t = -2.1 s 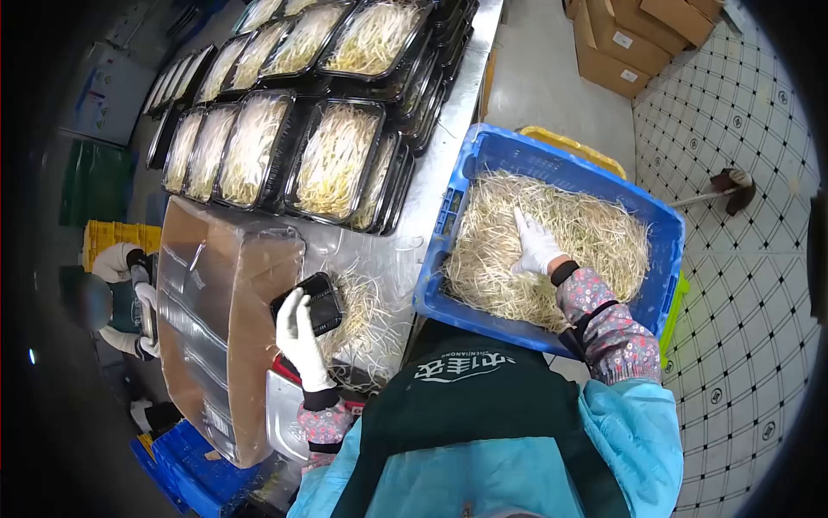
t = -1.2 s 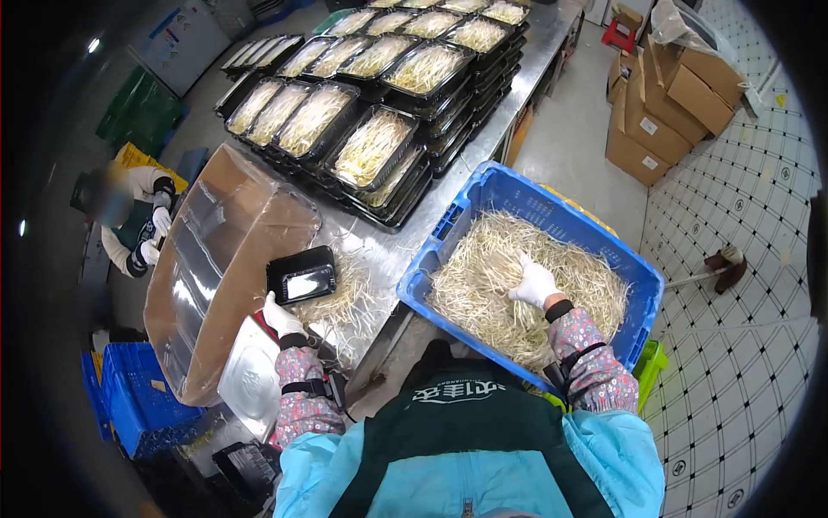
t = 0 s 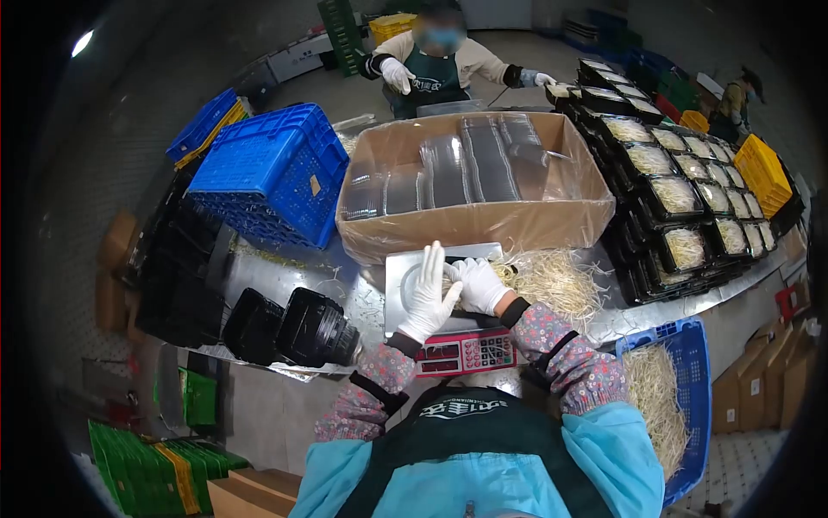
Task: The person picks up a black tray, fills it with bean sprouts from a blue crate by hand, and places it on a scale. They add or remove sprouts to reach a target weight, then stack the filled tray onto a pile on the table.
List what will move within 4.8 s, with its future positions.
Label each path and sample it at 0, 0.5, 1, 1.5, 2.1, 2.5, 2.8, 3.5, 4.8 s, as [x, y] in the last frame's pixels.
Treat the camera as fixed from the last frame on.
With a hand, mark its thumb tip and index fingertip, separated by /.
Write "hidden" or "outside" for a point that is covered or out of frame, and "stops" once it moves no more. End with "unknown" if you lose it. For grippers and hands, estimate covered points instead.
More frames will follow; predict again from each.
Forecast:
left hand: [454, 283]/[436, 251] [465, 278]/[459, 255] [469, 280]/[458, 255] [379, 266]/[376, 251] [412, 285]/[406, 268] [467, 275]/[462, 252] [465, 276]/[460, 254] [397, 258]/[384, 236] [484, 277]/[479, 251]
right hand: [458, 289]/[451, 269] [509, 291]/[497, 255] [546, 252]/[545, 248] [571, 283]/[571, 258] [516, 265]/[512, 257] [507, 284]/[500, 245] [509, 272]/[513, 273] [584, 261]/[586, 258] [512, 249]/[523, 208]

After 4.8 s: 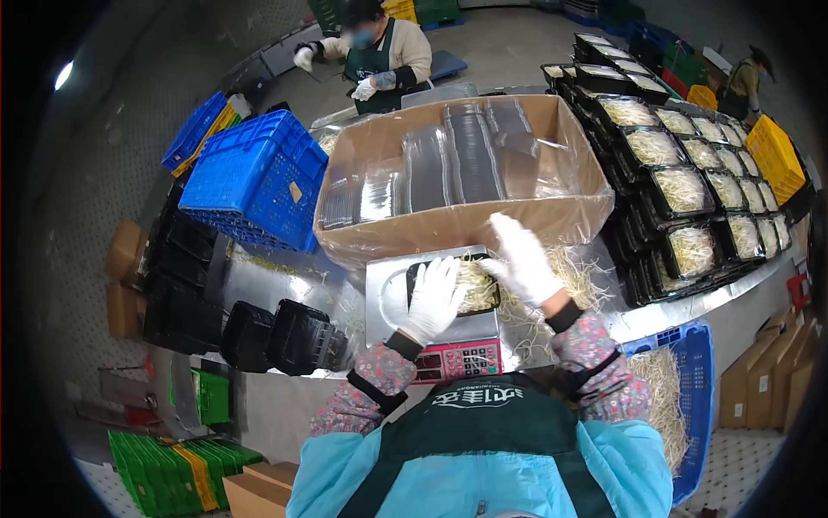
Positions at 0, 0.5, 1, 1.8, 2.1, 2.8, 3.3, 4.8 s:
black plastic tray: [454, 286] [454, 286] [454, 286] [454, 286] [454, 286] [454, 286] [464, 291] [705, 245]
clear plastic lid: hidden hidden hidden [574, 166] [475, 244] [442, 289] [463, 289] [708, 242]
handful of bean sprouts: [468, 285] [468, 285] [468, 285] [468, 285] [468, 285] [468, 285] [462, 292] [706, 243]
left hand: [460, 290]/[453, 262] [465, 294]/[459, 270] [449, 289]/[443, 263] [378, 305]/[372, 289] [337, 248]/[382, 237] [395, 288]/[392, 275] [425, 277]/[425, 275] [514, 288]/[520, 271]
right hand: [485, 264]/[497, 218] [440, 282]/[463, 253] [544, 144]/[554, 119] [577, 152]/[582, 148] [497, 232]/[472, 214] [469, 268]/[463, 258] [494, 255]/[499, 261] [718, 263]/[722, 269]

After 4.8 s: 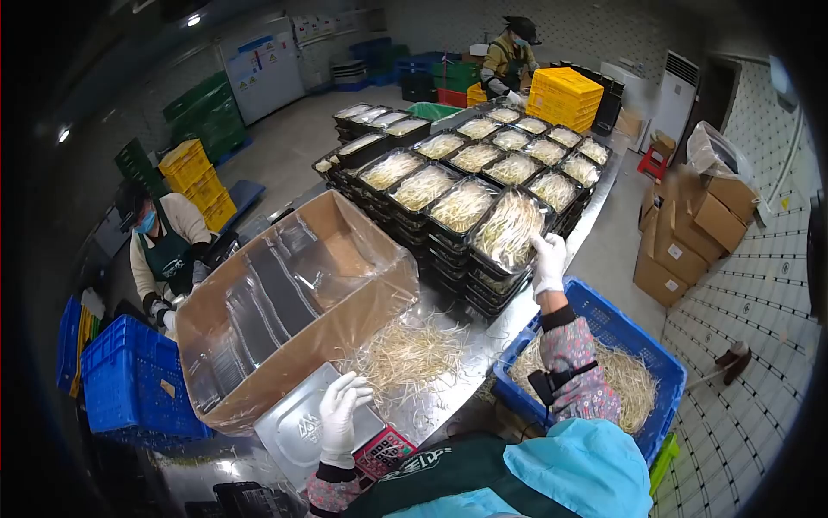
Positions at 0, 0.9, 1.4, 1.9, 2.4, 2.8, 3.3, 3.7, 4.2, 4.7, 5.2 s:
black plastic tray: [247, 510] [247, 510] [256, 480] [269, 440] [289, 389] [318, 400] [397, 401] [488, 398] [418, 319] stops
left hand: [352, 391]/[352, 374] [303, 428]/[300, 416] unknown
right hand: [530, 239]/[537, 239] [504, 228]/[496, 215] unknown

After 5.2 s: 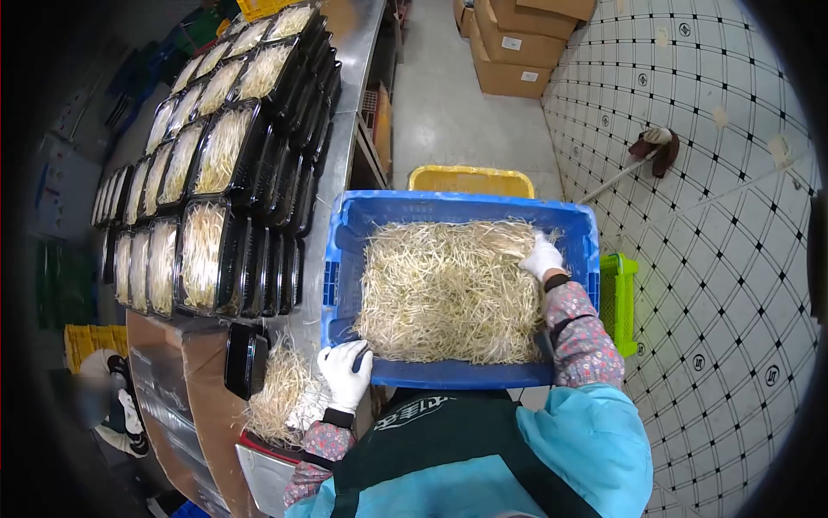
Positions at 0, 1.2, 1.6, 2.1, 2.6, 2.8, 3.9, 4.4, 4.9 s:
left hand: [369, 355]/[364, 345] [409, 269]/[398, 233] [403, 345]/[400, 300] [393, 331]/[384, 293] [403, 314]/[408, 287] [401, 323]/[406, 278] [403, 311]/[403, 293] [391, 320]/[386, 291] [256, 384]/[234, 378]
right hand: [523, 263]/[537, 232] [441, 255]/[443, 227] [456, 339]/[447, 287] [485, 313]/[483, 270] [481, 275]/[481, 234] [462, 287]/[455, 238] [505, 257]/[507, 247] [449, 251]/[466, 223] [419, 331]/[426, 270]

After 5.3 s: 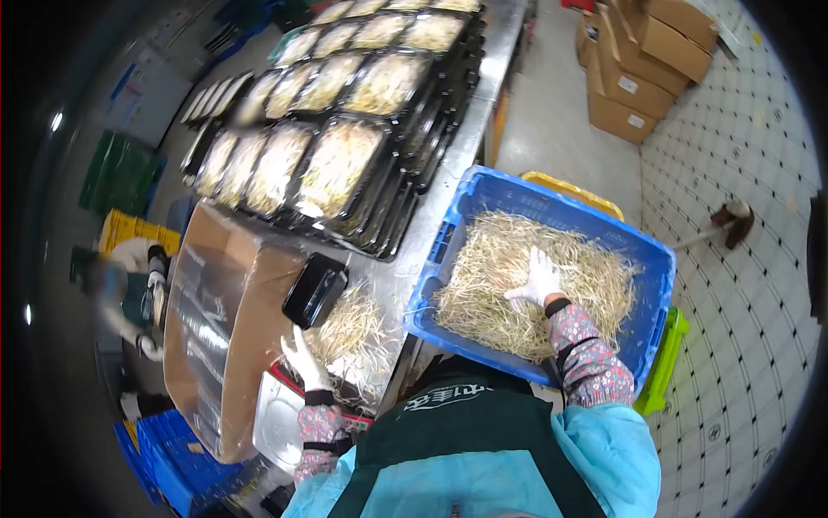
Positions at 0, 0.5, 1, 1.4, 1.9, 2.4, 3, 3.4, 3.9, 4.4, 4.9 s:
black plastic tray: [316, 290] [322, 300] [306, 384] [297, 455] [292, 450] [272, 439] stops
handful of bean sprouts: hidden [538, 264] [409, 311] [260, 457] [265, 449] [270, 442] stops
left hand: [299, 329]/[285, 332] [292, 319]/[288, 326] [313, 383]/[275, 373] [268, 450]/[248, 442] [273, 452]/[251, 445] [273, 445]/[259, 438] [270, 448]/[251, 442] [248, 495]/[236, 495] [264, 454]/[242, 449] [276, 445]/[254, 441] [282, 434]/[263, 430]
right hand: [510, 297]/[535, 248] [536, 286]/[535, 255] [434, 316]/[411, 281] [276, 456]/[251, 445] [290, 453]/[261, 443] [288, 410]/[278, 402] [260, 350]/[261, 345] [319, 334]/[291, 311] [273, 439]/[230, 435] [265, 409]/[265, 400] [257, 435]/[239, 412]

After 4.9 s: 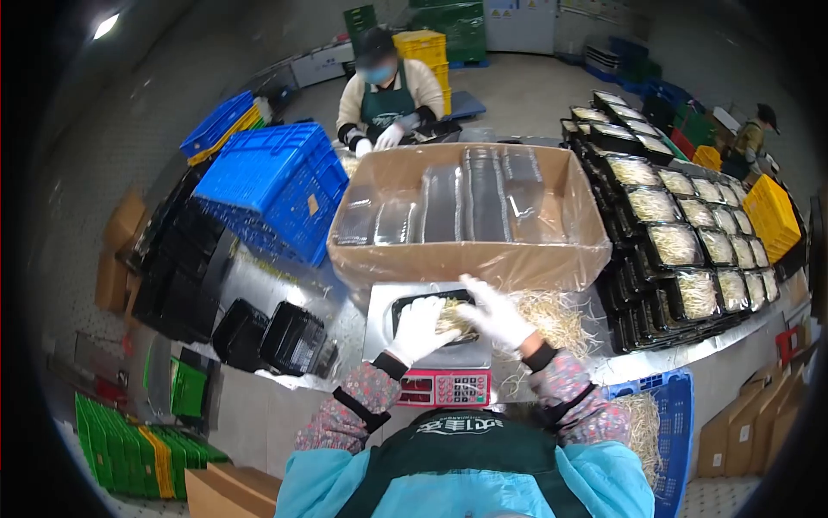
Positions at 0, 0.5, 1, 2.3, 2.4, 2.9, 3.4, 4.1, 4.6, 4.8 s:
clear plastic lid: hidden hidden hidden [566, 226] [552, 236] [439, 315] [440, 321] [447, 321] [428, 321] [428, 321]
handful of bean sprouts: [450, 317] [450, 317] [450, 317] [450, 317] [450, 317] [450, 317] [440, 324] [446, 322] [428, 322] [428, 322]
left hand: [456, 333]/[444, 308] [450, 319]/[438, 295] [451, 326]/[440, 298] [370, 338]/[368, 332] [362, 329]/[357, 331] [409, 333]/[398, 312] [401, 310]/[398, 305] [415, 352]/[413, 345] [386, 287]/[384, 271] [426, 255]/[423, 227]
right hand: [463, 312]/[469, 280] [502, 245]/[508, 213] [580, 207]/[581, 206] [577, 240]/[582, 226] [559, 243]/[566, 219] [482, 304]/[479, 282] [462, 295]/[464, 295] [482, 337]/[493, 334] [506, 369]/[508, 373] [523, 362]/[522, 362]

